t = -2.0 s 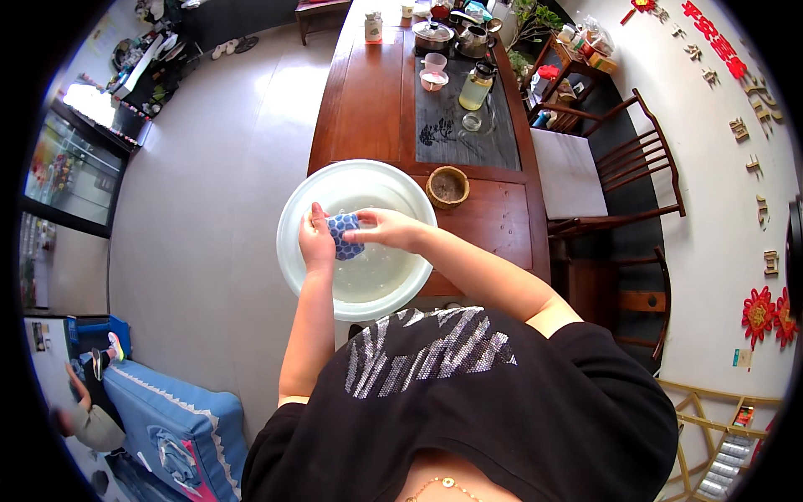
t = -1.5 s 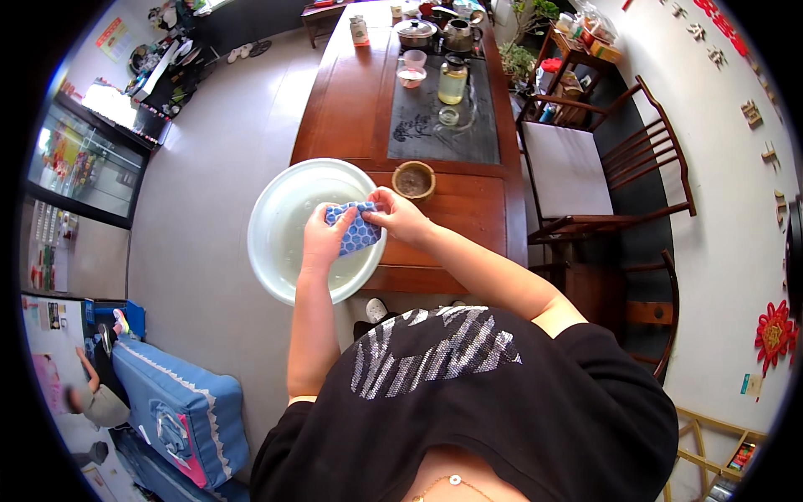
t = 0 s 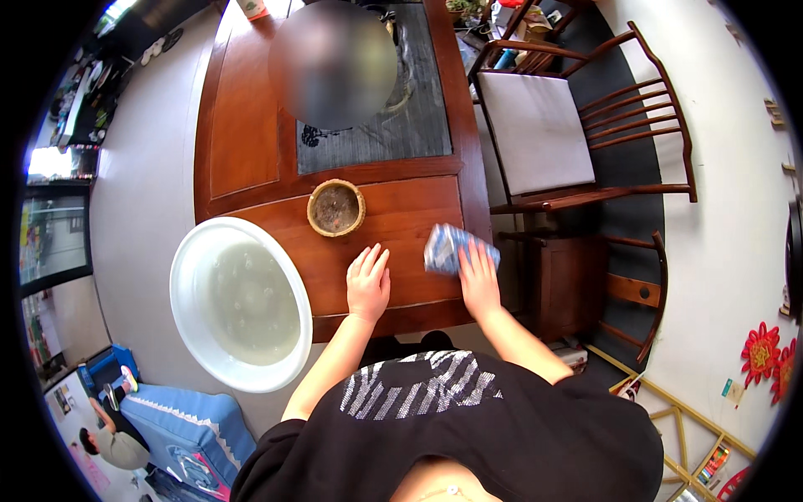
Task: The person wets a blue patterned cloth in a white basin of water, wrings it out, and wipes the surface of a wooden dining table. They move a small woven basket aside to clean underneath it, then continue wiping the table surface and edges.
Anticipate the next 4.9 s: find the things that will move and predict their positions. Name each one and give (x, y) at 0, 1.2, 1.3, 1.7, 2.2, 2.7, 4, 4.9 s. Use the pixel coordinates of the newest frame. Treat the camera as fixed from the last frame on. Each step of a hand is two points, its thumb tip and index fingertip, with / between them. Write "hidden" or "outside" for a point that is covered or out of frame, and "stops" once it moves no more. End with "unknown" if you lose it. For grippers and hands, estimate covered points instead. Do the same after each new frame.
blue patterned cloth: (457, 250) (434, 268) (441, 238) (394, 159) (381, 321) (305, 177) (475, 316) (405, 312)
small woven basket: (336, 208) (338, 208) (334, 209) (336, 206) (314, 182) (260, 190) (402, 198) (399, 202)
left hand: (384, 270)/(386, 251) (332, 228)/(330, 234) (327, 224)/(325, 229) (323, 225)/(319, 227) (294, 209)/(295, 206) (245, 223)/(251, 217) (381, 211)/(368, 215) (351, 345)/(339, 334)
right hand: (462, 271)/(462, 248) (448, 285)/(434, 263) (452, 256)/(446, 232) (406, 179)/(396, 155) (403, 321)/(380, 319) (322, 195)/(297, 186) (488, 307)/(476, 306) (433, 318)/(403, 314)

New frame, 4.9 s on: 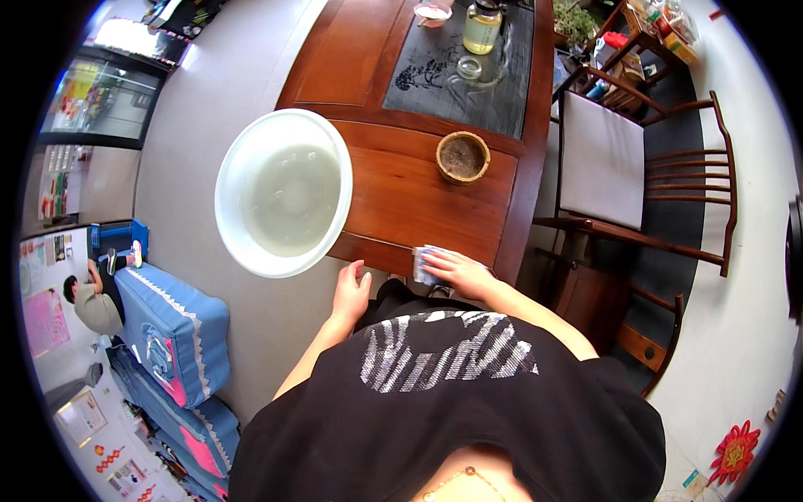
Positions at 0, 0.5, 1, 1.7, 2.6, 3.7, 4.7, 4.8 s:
blue patterned cloth: (428, 265) (394, 229) (501, 292) (303, 183) (285, 210) (309, 211) (287, 208) (283, 198)
left hand: (366, 274)/(359, 261) (277, 256)/(277, 248) (252, 233)/(251, 219) (300, 208)/(300, 176) (291, 185)/(308, 185) (301, 202)/(297, 204) (268, 183)/(302, 192) (271, 186)/(306, 197)
right hand: (451, 281)/(425, 266) (418, 243)/(396, 229) (502, 299)/(496, 289) (312, 203)/(294, 181) (272, 234)/(260, 211) (315, 219)/(311, 203) (273, 190)/(281, 190) (271, 192)/(284, 189)

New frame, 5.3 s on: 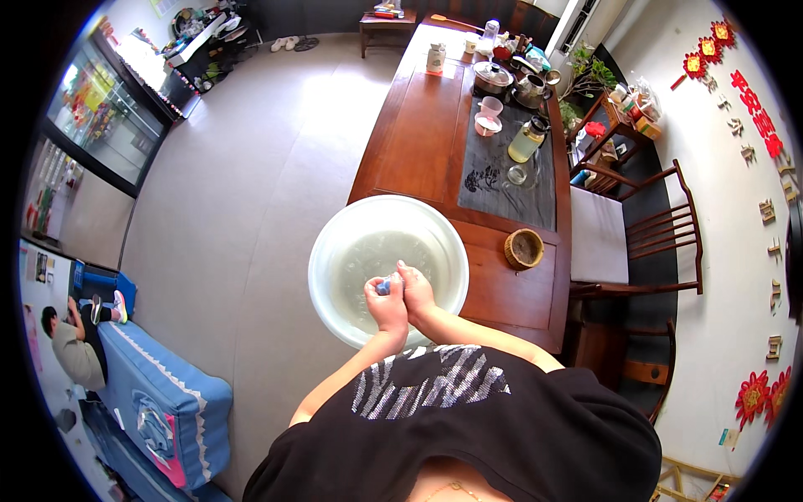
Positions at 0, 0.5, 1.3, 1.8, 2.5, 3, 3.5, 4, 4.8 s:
blue patterned cloth: (385, 287) (405, 297) hidden hidden hidden (418, 277) (401, 263) (426, 239) (320, 264)
left hand: (393, 275)/(384, 280) (412, 285)/(410, 281) (423, 315)/(436, 309) (426, 310)/(439, 303) (433, 304)/(437, 294) (438, 317)/(429, 313) (386, 254)/(381, 241) (374, 258)/(384, 251) (347, 253)/(362, 256)
right hand: (401, 262)/(397, 269) (400, 257)/(395, 271) (382, 281)/(382, 288) (387, 288)/(389, 295) (390, 287)/(394, 293) (401, 262)/(398, 269) (404, 269)/(409, 250) (444, 229)/(445, 209) (304, 273)/(309, 267)

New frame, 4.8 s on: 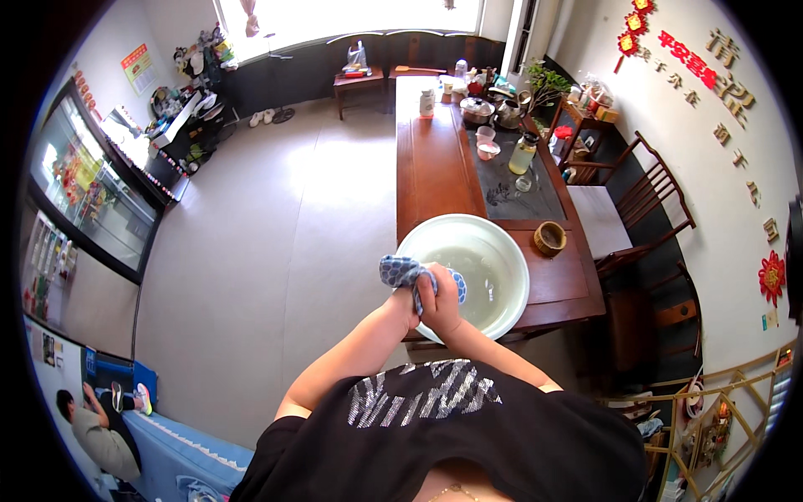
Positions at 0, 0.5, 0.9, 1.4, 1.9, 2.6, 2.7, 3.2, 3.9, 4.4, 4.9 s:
blue patterned cloth: (414, 277) (329, 255) (327, 227) (430, 238) (414, 163) (440, 206) (449, 186) (435, 169) (456, 194) (464, 201) (511, 246)
left hand: (427, 268)/(439, 269) (321, 231)/(322, 252) (322, 242)/(329, 242) (306, 202)/(314, 196) (342, 153)/(348, 158) (392, 126)/(387, 131) (399, 122)/(393, 126) (403, 119)/(397, 120) (401, 118)/(394, 120) stops
right hand: (419, 275)/(418, 273) (349, 236)/(326, 248) (352, 225)/(336, 223) (425, 227)/(445, 227) (400, 164)/(413, 153) (427, 204)/(446, 198) (436, 185)/(454, 180) (423, 169)/(436, 164) (450, 191)/(465, 189) (459, 196)/(475, 196) (510, 234)/(524, 246)

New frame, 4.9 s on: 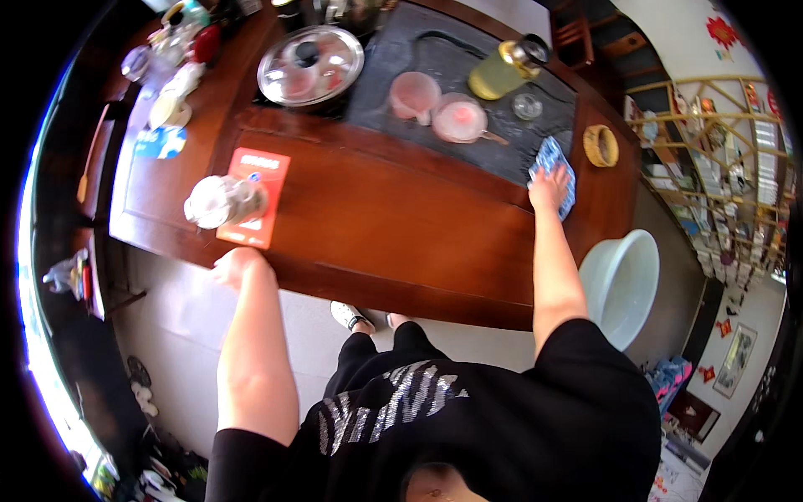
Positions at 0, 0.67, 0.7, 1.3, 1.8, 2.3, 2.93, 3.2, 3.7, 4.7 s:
blue patterned cloth: (552, 178) (285, 259) (277, 258) (249, 257) (512, 313) (473, 295) (434, 275) (442, 280) (357, 257) (475, 303)
left hand: (213, 268)/(219, 273) (206, 252)/(196, 261) (193, 252)/(185, 262) (185, 225)/(166, 215) (322, 295)/(327, 267) (399, 262)/(417, 246) (400, 257)/(417, 239) (412, 264)/(428, 245) (403, 256)/(420, 236) (386, 252)/(405, 234)
right hand: (535, 165)/(552, 158) (281, 286)/(261, 257) (274, 284)/(252, 255) (252, 277)/(228, 261) (485, 320)/(510, 307) (469, 296)/(482, 297) (422, 277)/(428, 279) (427, 285)/(440, 286) (336, 267)/(360, 260) (465, 304)/(477, 303)

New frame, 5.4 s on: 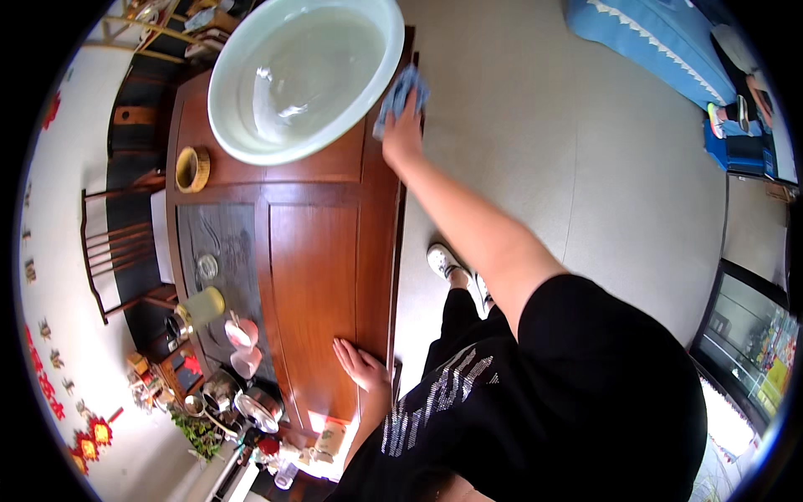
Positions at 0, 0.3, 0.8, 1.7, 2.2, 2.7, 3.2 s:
blue patterned cloth: (400, 102) (394, 204) (407, 91) (409, 151) (405, 227) (435, 269) (457, 232)
left hand: (358, 352)/(342, 339) (367, 261)/(358, 239) (383, 206)/(364, 177) (389, 214)/(364, 187) (391, 206)/(368, 178) (382, 188)/(364, 165) (468, 374)/(462, 372)
right hand: (387, 116)/(416, 94) (387, 213)/(402, 191) (408, 90)/(404, 94) (404, 174)/(407, 152) (407, 241)/(400, 225) (445, 276)/(433, 260) (472, 244)/(456, 222)

